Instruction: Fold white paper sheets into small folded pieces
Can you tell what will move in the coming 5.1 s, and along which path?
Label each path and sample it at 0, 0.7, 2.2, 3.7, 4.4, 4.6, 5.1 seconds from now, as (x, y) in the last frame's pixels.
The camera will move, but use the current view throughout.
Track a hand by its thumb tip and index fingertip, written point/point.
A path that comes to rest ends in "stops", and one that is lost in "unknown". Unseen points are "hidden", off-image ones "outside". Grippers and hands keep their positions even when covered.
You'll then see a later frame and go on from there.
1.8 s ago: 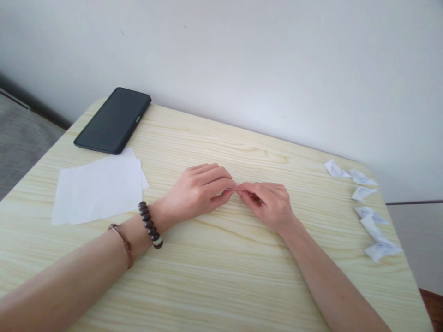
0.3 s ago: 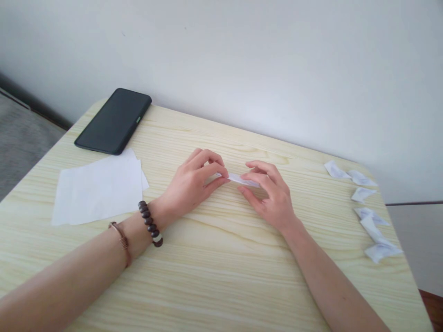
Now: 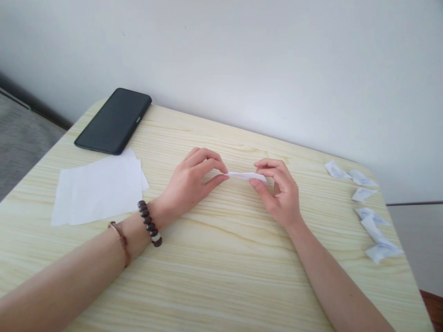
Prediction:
small folded white paper: (242, 176) (239, 182) (240, 186) (238, 168) (243, 168) stops
left hand: (227, 175)/(227, 175) (231, 183)/(233, 182) (228, 180)/(231, 178) (218, 167)/(218, 168) (222, 172)/(225, 177) (225, 171)/(226, 170) (228, 171)/(227, 179)
right hand: (252, 182)/(252, 179) (245, 186)/(244, 182) (245, 190)/(241, 190) (257, 176)/(256, 174) (258, 174)/(255, 164) stops

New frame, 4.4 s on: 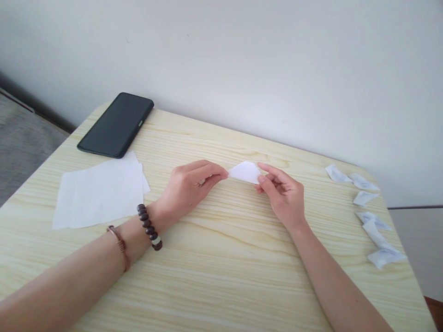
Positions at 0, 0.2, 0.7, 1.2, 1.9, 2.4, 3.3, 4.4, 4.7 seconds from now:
small folded white paper: (245, 172) (245, 171) (244, 173) (241, 172) (242, 171) (221, 200) (220, 201) (222, 198) (235, 194)
left hand: (224, 176)/(227, 181) (227, 175)/(228, 174) (230, 175)/(229, 183) (228, 172)/(223, 179) (226, 176)/(220, 184) (236, 191)/(233, 194) (238, 196)/(233, 204) (238, 196)/(236, 202) (236, 202)/(243, 187)
right hand: (259, 178)/(256, 167) (260, 178)/(257, 168) (260, 180)/(257, 170) (254, 183)/(251, 171) (257, 178)/(254, 176) (240, 198)/(243, 197) (242, 201)/(241, 198) (243, 201)/(243, 208) (255, 193)/(256, 203)

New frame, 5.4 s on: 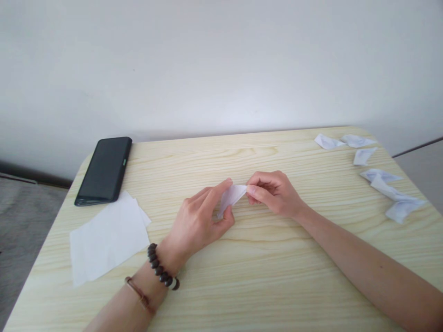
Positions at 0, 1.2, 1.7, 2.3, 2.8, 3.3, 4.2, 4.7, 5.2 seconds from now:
left hand: (227, 206)/(233, 184) (227, 197)/(230, 193) (226, 196)/(228, 184) (226, 196)/(230, 184) (233, 195)/(230, 184) (225, 190)/(229, 181) (226, 188)/(227, 178) (225, 187)/(226, 177) (229, 190)/(229, 179)
right hand: (246, 191)/(249, 200) (238, 197)/(249, 212) (237, 194)/(253, 211) (236, 198)/(237, 197) (240, 195)/(234, 192) (243, 196)/(233, 192) (247, 191)/(231, 192) (245, 193)/(234, 183) (242, 190)/(237, 186)

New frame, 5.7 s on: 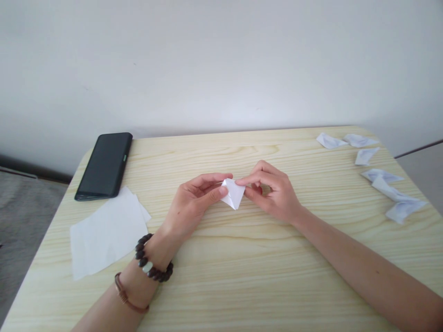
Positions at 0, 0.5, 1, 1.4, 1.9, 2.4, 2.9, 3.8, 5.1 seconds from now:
small folded white paper: (233, 194) (234, 194) (232, 197) (234, 200) (234, 203) (237, 203) (237, 200) (241, 200) (243, 197)
left hand: (229, 189)/(229, 179) (229, 189)/(228, 179) (230, 187)/(227, 181) (230, 189)/(228, 186) (232, 191)/(230, 187) (233, 192)/(231, 189) (231, 190)/(229, 189) (238, 199)/(234, 185) (234, 202)/(236, 187)
right hand: (242, 188)/(237, 187) (242, 186)/(240, 186) (241, 191)/(236, 190) (240, 196)/(233, 189) (240, 196)/(232, 195) (238, 195)/(240, 194) (249, 191)/(238, 190) (242, 191)/(237, 190) (245, 190)/(245, 191)

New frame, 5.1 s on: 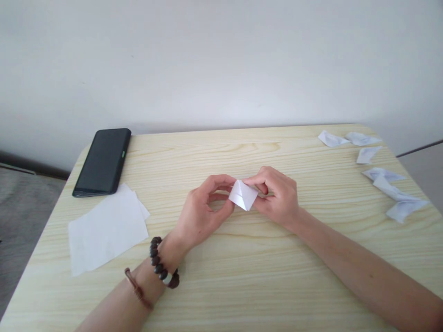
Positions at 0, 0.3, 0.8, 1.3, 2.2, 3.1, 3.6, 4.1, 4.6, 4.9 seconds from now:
small folded white paper: (243, 195) (234, 199) (237, 197) (234, 198) (231, 191) (232, 187) (235, 181) (234, 181) (233, 184) (228, 185)
left hand: (234, 200)/(236, 184) (229, 196)/(232, 188) (233, 198)/(232, 188) (234, 197)/(233, 187) (225, 193)/(232, 175) (234, 192)/(228, 174) (233, 190)/(232, 175) (227, 185)/(230, 176) (230, 185)/(228, 182) (236, 194)/(231, 177)
right hand: (245, 187)/(245, 189) (240, 196)/(239, 194) (241, 190)/(242, 192) (240, 193)/(238, 190) (251, 191)/(231, 190) (237, 187)/(239, 188) (241, 181)/(244, 183) (241, 181)/(245, 182) (239, 189)/(243, 187) (236, 194)/(240, 193)

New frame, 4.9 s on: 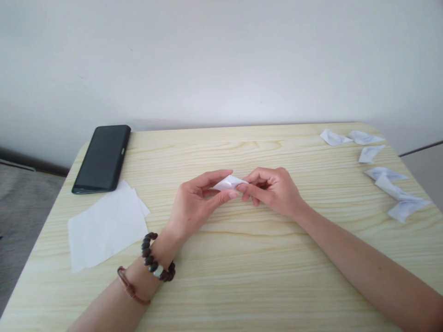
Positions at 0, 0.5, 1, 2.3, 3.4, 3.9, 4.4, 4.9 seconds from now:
small folded white paper: (229, 184) (230, 186) (233, 189) (234, 199) (235, 200) (237, 190) (238, 196) (232, 189)
left hand: (237, 192)/(232, 175) (232, 188)/(232, 176) (230, 190)/(236, 187) (236, 188)/(235, 184) (243, 199)/(237, 194) (242, 202)/(238, 199) (234, 188)/(235, 199) (221, 187)/(225, 185)
right hand: (237, 193)/(241, 192) (236, 194)/(237, 194) (237, 192)/(235, 195) (239, 191)/(239, 197) (237, 190)/(240, 195) (241, 180)/(243, 188) (238, 183)/(241, 191) (238, 200)/(236, 184)

